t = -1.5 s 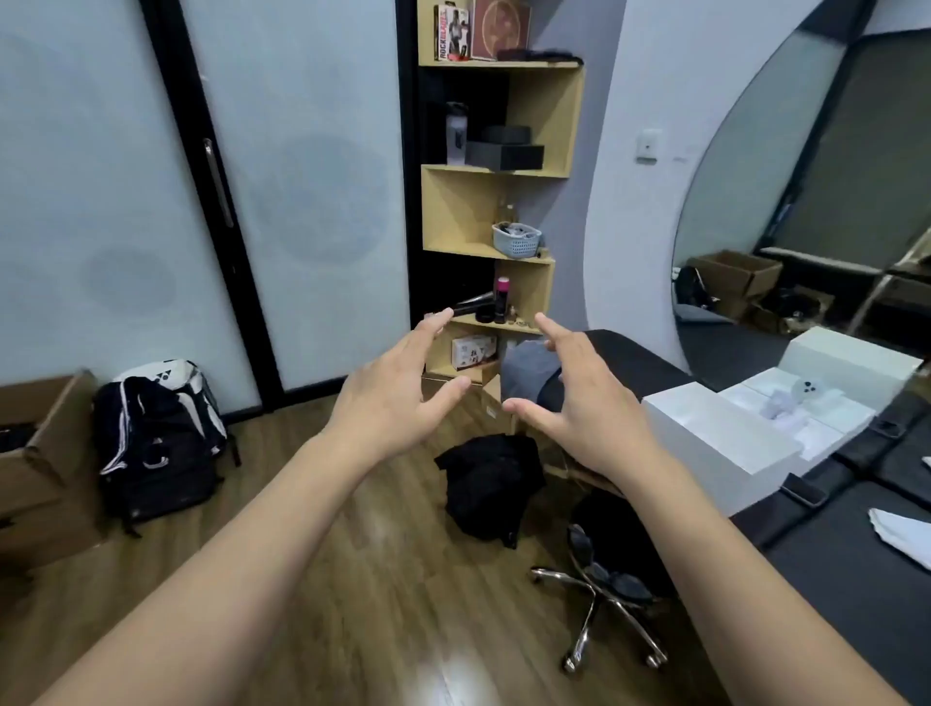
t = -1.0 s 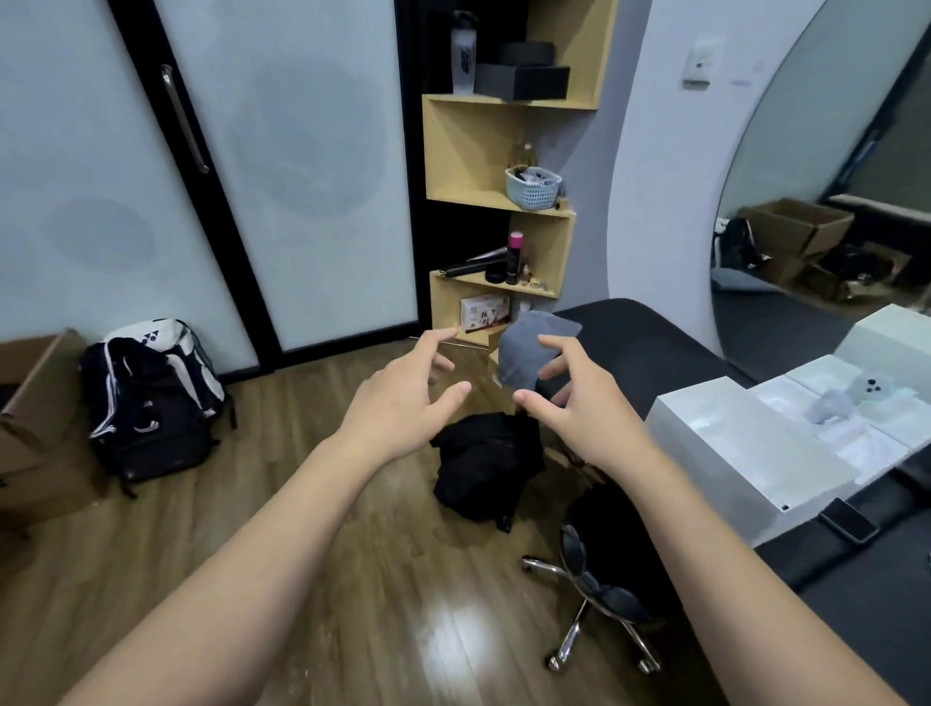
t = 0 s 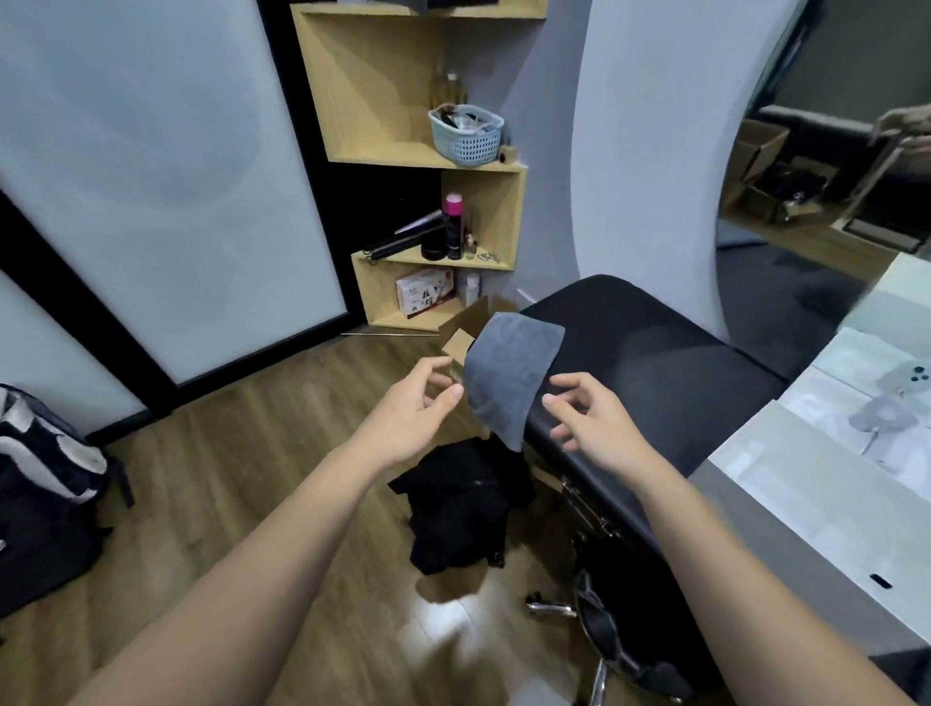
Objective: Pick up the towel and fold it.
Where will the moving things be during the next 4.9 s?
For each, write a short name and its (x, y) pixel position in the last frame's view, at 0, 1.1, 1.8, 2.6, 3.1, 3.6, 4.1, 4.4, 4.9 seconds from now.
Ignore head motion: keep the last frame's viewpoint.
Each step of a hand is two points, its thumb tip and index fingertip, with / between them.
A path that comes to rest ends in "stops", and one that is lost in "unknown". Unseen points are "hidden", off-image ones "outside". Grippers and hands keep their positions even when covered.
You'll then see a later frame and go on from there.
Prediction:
blue-gray towel: (509, 370) (515, 359) (515, 371) (460, 289) (359, 183) (391, 189) (412, 148) (402, 150) (414, 244)
left hand: (457, 381)/(452, 357) (490, 344)/(481, 338) (488, 354)/(476, 355) (427, 266)/(407, 241) (272, 88)/(231, 32) (263, 34)/(241, 11) (321, 43)/outside (325, 22)/outside (403, 126)/(407, 51)
right hand: (547, 396)/(550, 381) (533, 344)/(545, 352) (527, 362)/(529, 372) (489, 244)/(498, 225) (456, 140)/(457, 76) (470, 78)/(471, 56) (503, 87)/(504, 50) (502, 106)/(492, 88) (401, 176)/(407, 169)

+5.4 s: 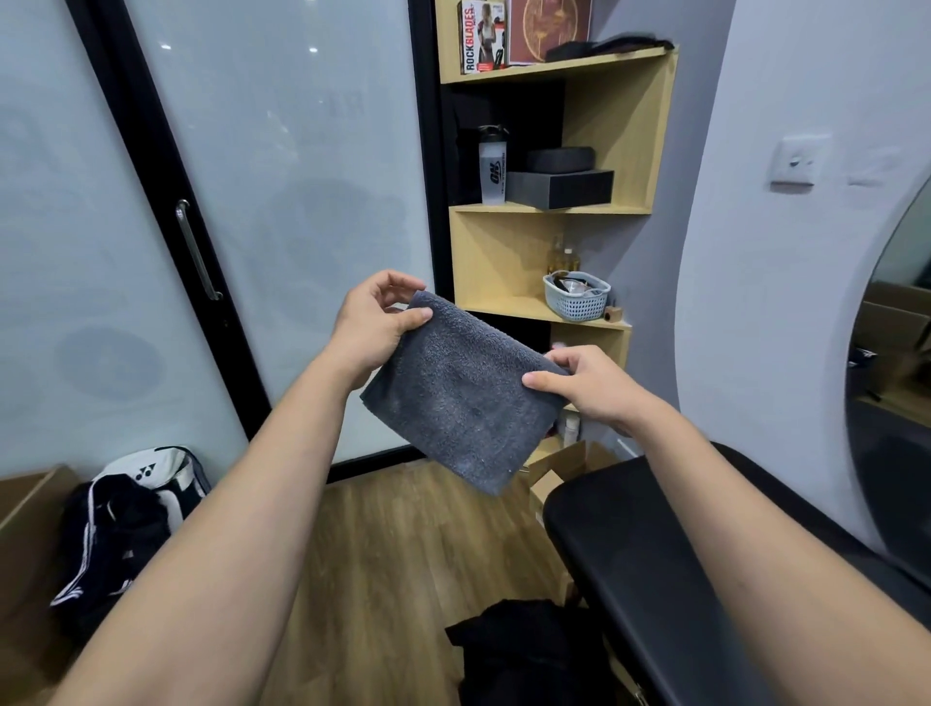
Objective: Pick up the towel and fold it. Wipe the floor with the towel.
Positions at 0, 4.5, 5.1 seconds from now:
blue-gray towel: (464, 393) hidden outside
left hand: (429, 317)/(422, 293) outside outside

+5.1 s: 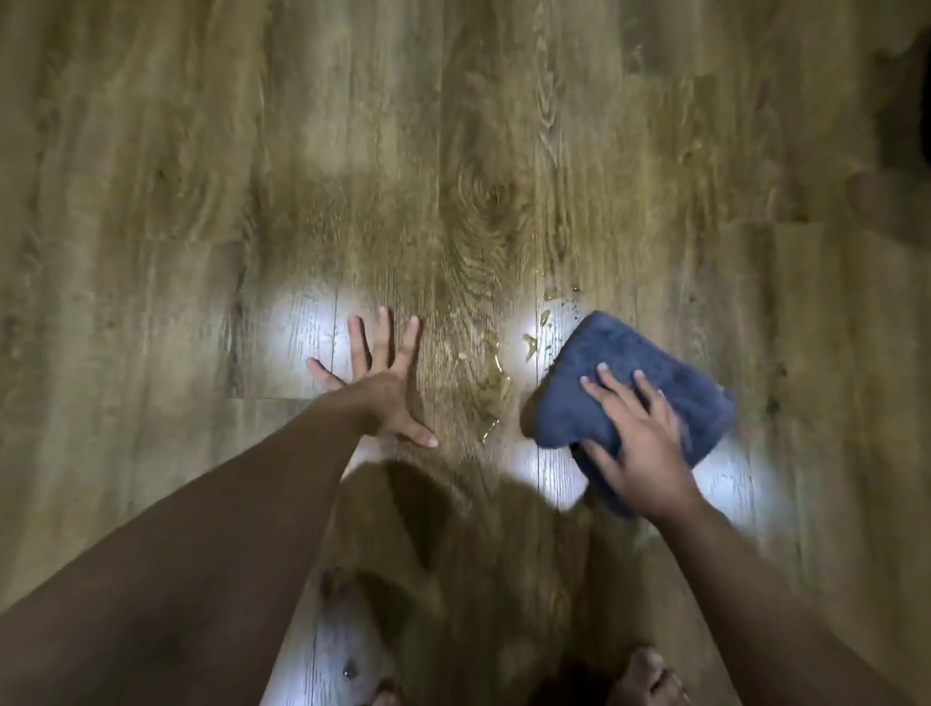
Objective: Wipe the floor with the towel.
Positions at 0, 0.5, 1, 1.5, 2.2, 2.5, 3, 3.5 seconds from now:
blue-gray towel: (628, 405) (611, 343) (614, 443) (616, 302) (655, 415) (596, 349) (669, 475) (517, 464)
left hand: (444, 449)/(411, 317) (442, 450)/(414, 320) (442, 451)/(416, 319) (440, 450)/(416, 320) (438, 452)/(413, 320) (439, 453)/(412, 322) (441, 459)/(396, 357) (392, 395)/(397, 353)
right hand: (581, 428)/(590, 373) (529, 341)/(593, 290) (531, 494)/(582, 418) (539, 278)/(592, 247) (591, 423)/(639, 375) (537, 355)/(579, 310) (618, 513)/(653, 451) (466, 506)/(486, 432)

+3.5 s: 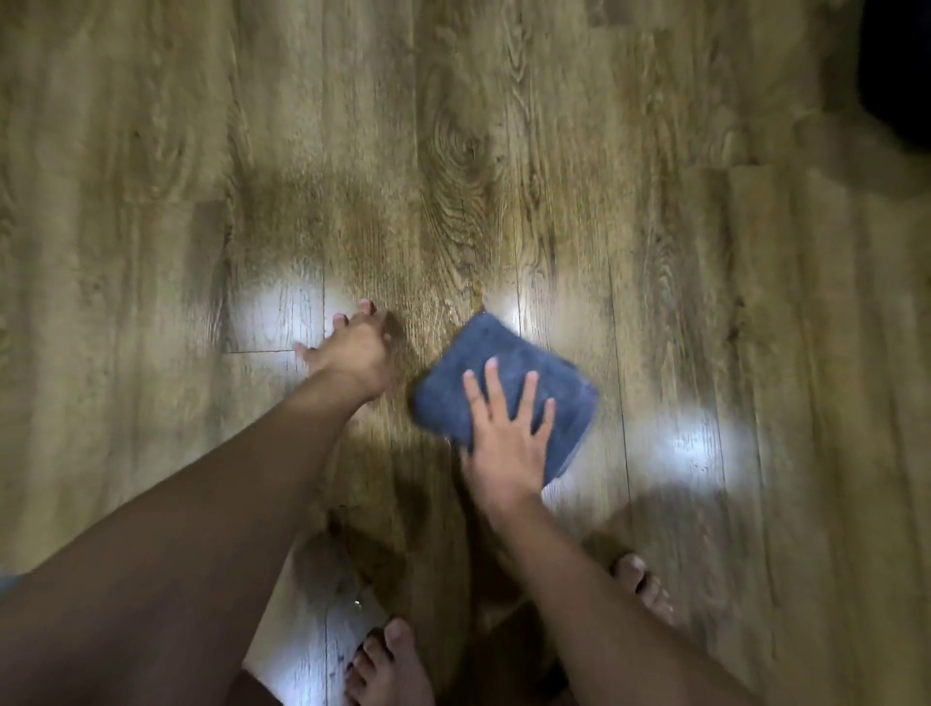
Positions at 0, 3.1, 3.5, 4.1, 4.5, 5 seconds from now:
blue-gray towel: (505, 397) (439, 335) (610, 197) (480, 288) (552, 190) (500, 184)
left hand: (383, 341)/(386, 303) (327, 301)/(292, 280) (342, 306)/(314, 305) (351, 307)/(319, 294) (357, 305)/(318, 292) (395, 380)/(319, 286)
right hand: (459, 440)/(474, 370) (438, 371)/(413, 336) (573, 220)/(596, 179) (481, 334)/(450, 308) (514, 217)/(530, 176) (500, 213)/(482, 169)

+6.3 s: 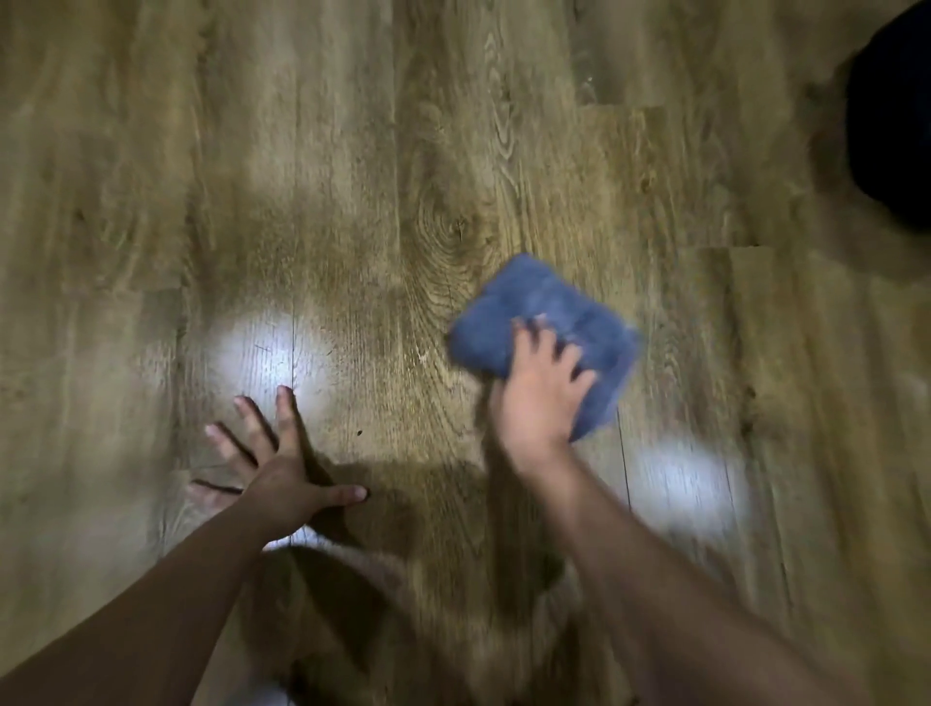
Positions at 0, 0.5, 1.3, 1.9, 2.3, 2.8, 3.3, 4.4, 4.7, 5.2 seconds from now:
blue-gray towel: (547, 342) (570, 308) (505, 401) (368, 611) (453, 388) (439, 496) (376, 624) outside (496, 546) outside
left hand: (379, 504)/(288, 386) (378, 505)/(287, 391) (316, 439)/(278, 390) (276, 464)/(218, 428) (301, 489)/(213, 429) (295, 492)/(212, 434) (228, 616)/(201, 559) (229, 617)/(206, 560) (232, 625)/(202, 564) (244, 605)/(214, 559)
right hand: (506, 380)/(523, 324) (560, 355)/(560, 306) (477, 436)/(478, 371) (358, 661)/(327, 614) (434, 428)/(421, 369) (434, 556)/(406, 492) (346, 690)/(337, 606) outside (492, 607)/(491, 537) outside

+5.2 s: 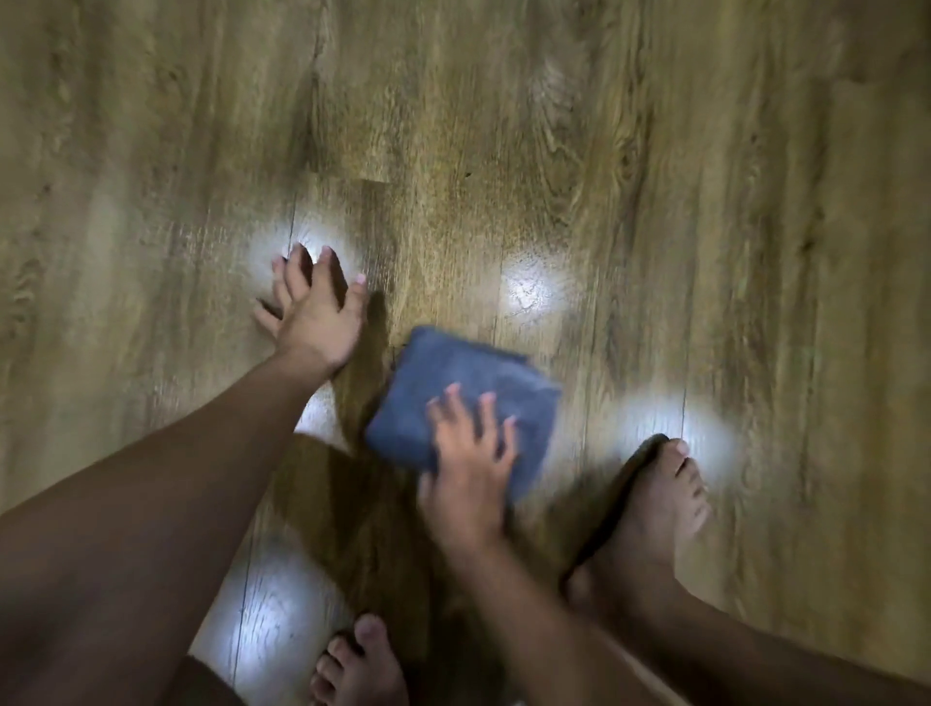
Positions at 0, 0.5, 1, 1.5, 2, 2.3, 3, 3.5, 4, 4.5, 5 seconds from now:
blue-gray towel: (464, 412) (618, 314) (297, 509) (428, 196) (312, 500) (495, 266) (560, 279) (614, 268) (432, 229) (687, 200) (496, 334)
left hand: (365, 279)/(334, 253) (286, 295)/(223, 278) (253, 300)/(224, 278) (224, 314)/(211, 287) (274, 297)/(205, 285) (358, 228)/(359, 221) (389, 233)/(357, 219) (383, 234)/(357, 216) (376, 248)/(340, 211) (387, 239)/(354, 214) (382, 235)/(352, 213)
right hand: (422, 473)/(433, 401) (599, 355)/(617, 302) (284, 569)/(264, 537) (426, 228)/(416, 188) (335, 557)/(317, 544) (490, 320)/(473, 269) (515, 312)/(535, 253) (593, 317)/(591, 260) (388, 254)/(395, 214) (647, 218)/(687, 183) (499, 396)/(481, 326)

